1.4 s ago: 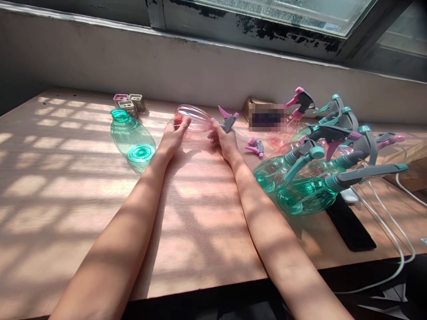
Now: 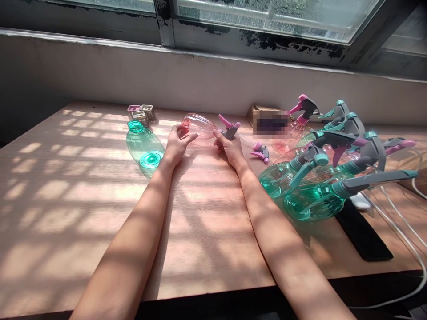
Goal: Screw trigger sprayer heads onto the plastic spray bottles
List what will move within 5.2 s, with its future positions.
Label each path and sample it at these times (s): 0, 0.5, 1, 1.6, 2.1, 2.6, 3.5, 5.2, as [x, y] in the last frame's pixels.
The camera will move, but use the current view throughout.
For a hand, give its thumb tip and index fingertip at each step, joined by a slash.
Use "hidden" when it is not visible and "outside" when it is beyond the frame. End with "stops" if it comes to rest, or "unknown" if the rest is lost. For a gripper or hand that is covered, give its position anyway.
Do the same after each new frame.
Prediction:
grey and pink trigger sprayer head: [230, 130] [220, 136] [219, 136] [220, 136] [220, 135] [220, 135] [223, 132] [224, 133]
left hand: [199, 135]/[188, 128] [192, 124]/[184, 125] [189, 123]/[183, 124] stops
right hand: [214, 130]/[215, 137] [208, 136]/[211, 135] stops

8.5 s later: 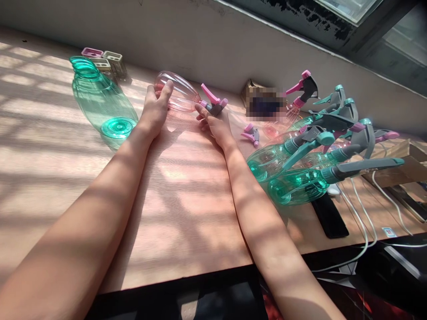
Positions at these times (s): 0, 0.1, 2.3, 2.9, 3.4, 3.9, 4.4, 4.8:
clear pink plastic bottle: [177, 92] [178, 92] [170, 90] [231, 45] [238, 104] [232, 110] [232, 116] [234, 116]
grey and pink trigger sprayer head: [214, 104] [214, 103] hidden outside [246, 63] [237, 72] [248, 68] [258, 70]
left hand: [169, 81]/[166, 91] [169, 80]/[166, 90] [153, 75]/[164, 85] [164, 83]/[169, 89] [167, 88]/[169, 91] [168, 89]/[170, 92] stops

